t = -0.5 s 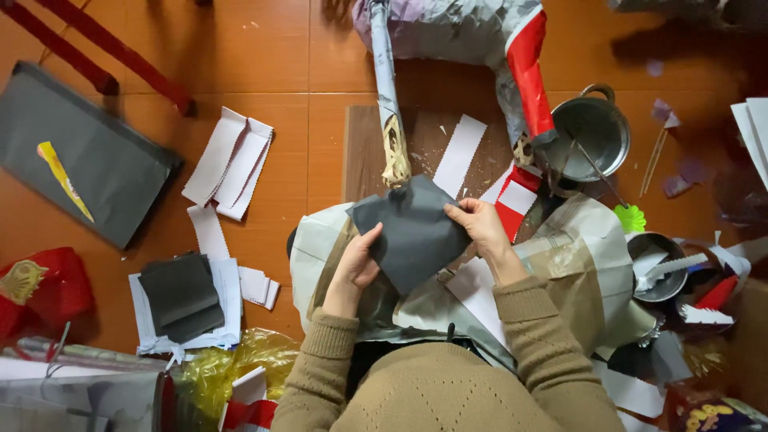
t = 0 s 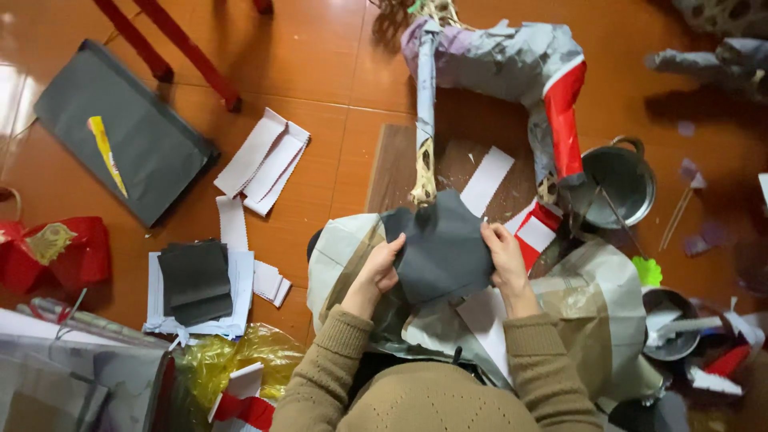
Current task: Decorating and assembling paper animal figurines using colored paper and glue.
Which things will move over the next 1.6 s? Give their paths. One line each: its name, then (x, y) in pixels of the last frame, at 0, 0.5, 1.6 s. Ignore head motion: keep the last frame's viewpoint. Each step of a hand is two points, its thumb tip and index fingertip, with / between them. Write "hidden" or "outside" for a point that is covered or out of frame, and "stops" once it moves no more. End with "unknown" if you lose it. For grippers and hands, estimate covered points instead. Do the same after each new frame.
small black paper piece: (400, 224) (415, 218) (406, 194)
large black paper sheet: (445, 250) (498, 240) (504, 210)
left hand: (407, 231)/(411, 239) (391, 212)/(402, 213) (427, 211)/(415, 205)
right hand: (488, 223)/(488, 232) (538, 242)/(541, 230) (434, 197)/(440, 193)

